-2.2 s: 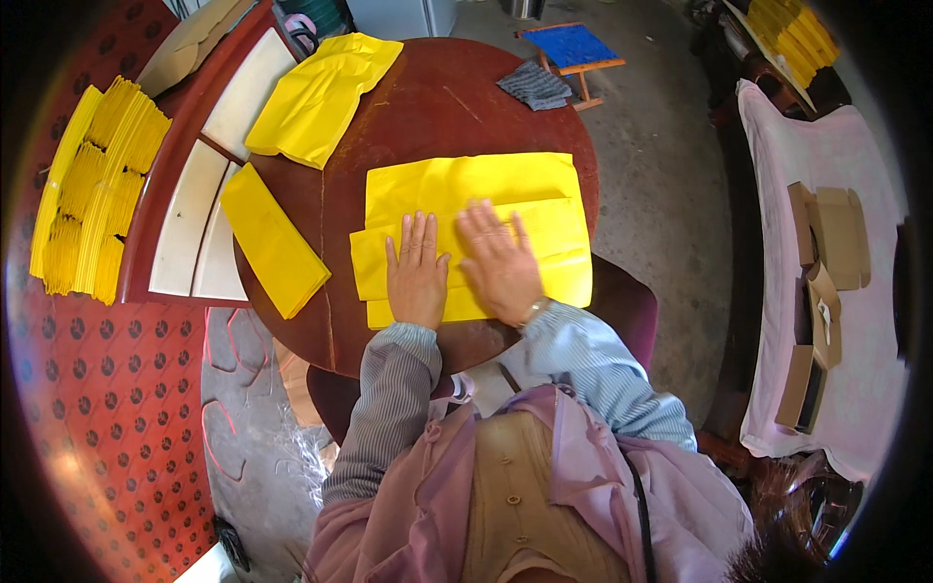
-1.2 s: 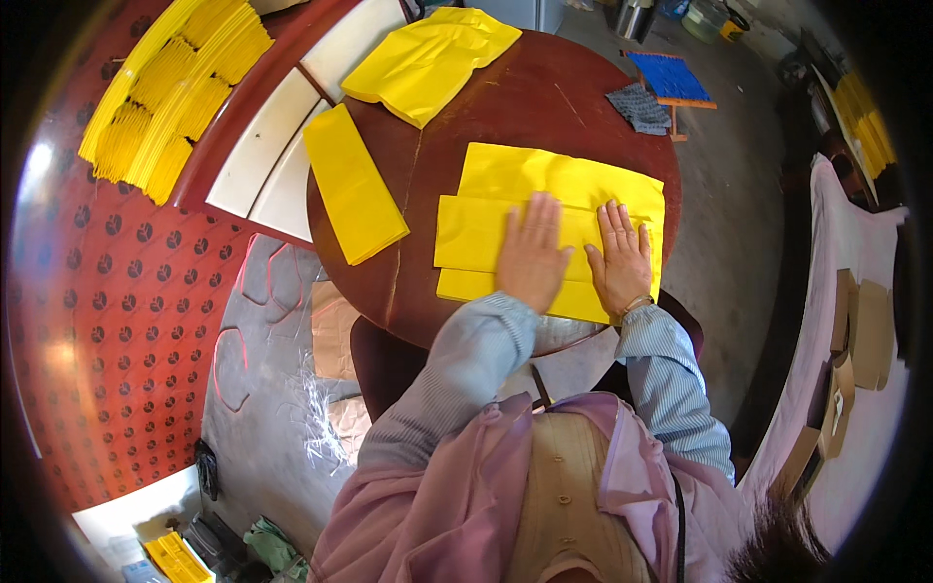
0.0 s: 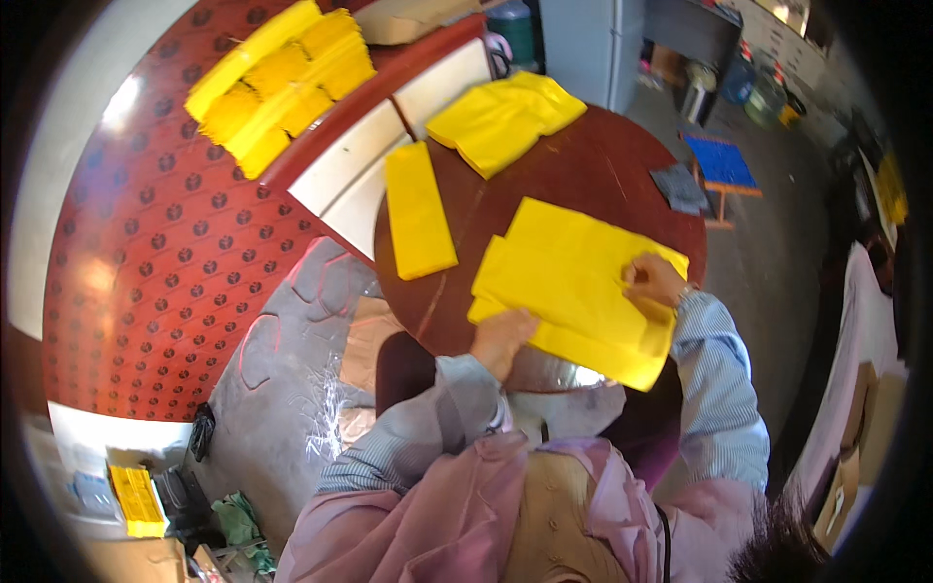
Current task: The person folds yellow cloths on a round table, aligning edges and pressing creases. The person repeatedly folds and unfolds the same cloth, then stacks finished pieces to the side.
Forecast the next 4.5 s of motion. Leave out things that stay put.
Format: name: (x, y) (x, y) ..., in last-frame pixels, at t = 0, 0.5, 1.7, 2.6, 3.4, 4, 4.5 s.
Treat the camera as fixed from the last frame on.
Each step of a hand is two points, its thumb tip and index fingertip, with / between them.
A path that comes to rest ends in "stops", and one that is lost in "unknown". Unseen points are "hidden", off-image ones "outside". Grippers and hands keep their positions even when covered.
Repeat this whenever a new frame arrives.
narrow folded yellow cloth: (571, 296) (586, 291) (406, 197) (423, 216) (420, 216) (425, 228) (422, 224)
left hand: (523, 323)/(527, 315) (570, 308)/(573, 309) (391, 177)/(398, 168) (411, 196)/(396, 181) (452, 197)/(436, 178) (441, 169)/(431, 148) (436, 164)/(427, 136)
right hand: (625, 293)/(630, 283) (652, 280)/(644, 271) (437, 221)/(436, 216) (450, 234)/(458, 228) (433, 266)/(432, 249) (425, 310)/(426, 265) (500, 285)/(504, 267)

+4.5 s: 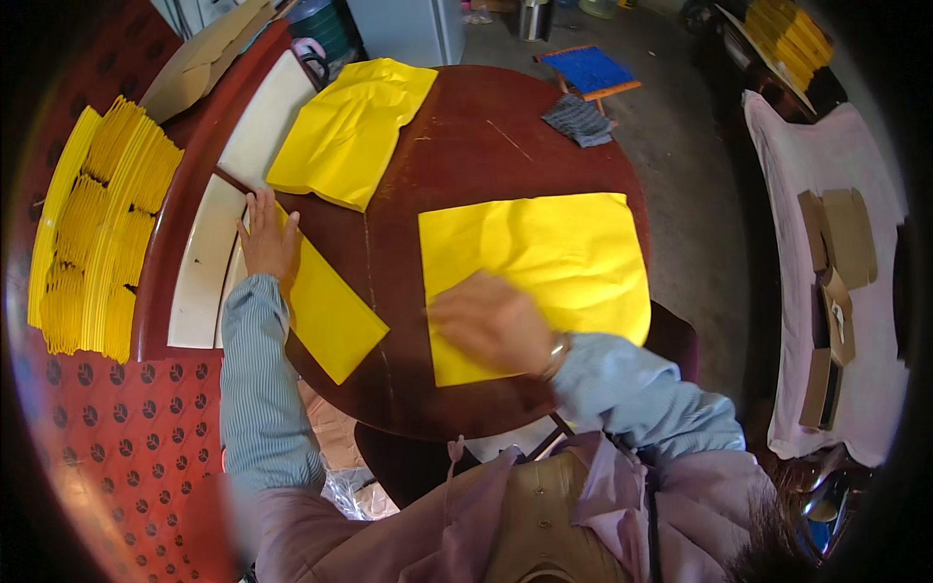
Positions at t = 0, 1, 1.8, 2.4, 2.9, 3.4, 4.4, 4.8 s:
stack of wide yellow cloth sheets: (535, 273) (535, 273) (535, 273) (535, 273) (535, 273) (528, 260) (520, 254) (520, 254)
left hand: (298, 219)/(273, 191) (503, 316)/(497, 270) (583, 332)/(599, 324) (566, 345)/(585, 333) (572, 339)/(592, 326) (558, 317)/(573, 305) (576, 321)/(571, 315) (573, 321)/(571, 314)
right hand: (450, 335)/(442, 313) (612, 193)/(611, 172) (628, 339)/(631, 331) (587, 148)/(586, 133) (583, 152)/(585, 133) (617, 327)/(608, 320) (607, 325)/(612, 313) (605, 327)/(606, 318)

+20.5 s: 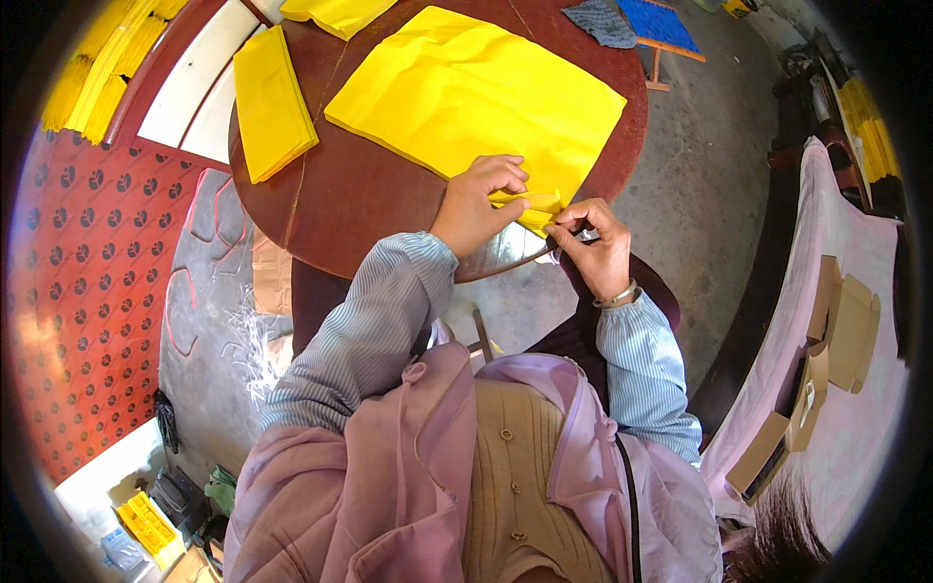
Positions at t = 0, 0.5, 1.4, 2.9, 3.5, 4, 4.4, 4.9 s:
right hand: (551, 227)/(557, 218) (550, 226)/(557, 216) (551, 227)/(556, 218) (556, 225)/(562, 221) (604, 99)/(606, 88) (603, 39)/(614, 35) (557, 240)/(553, 224) (555, 223)/(555, 213)

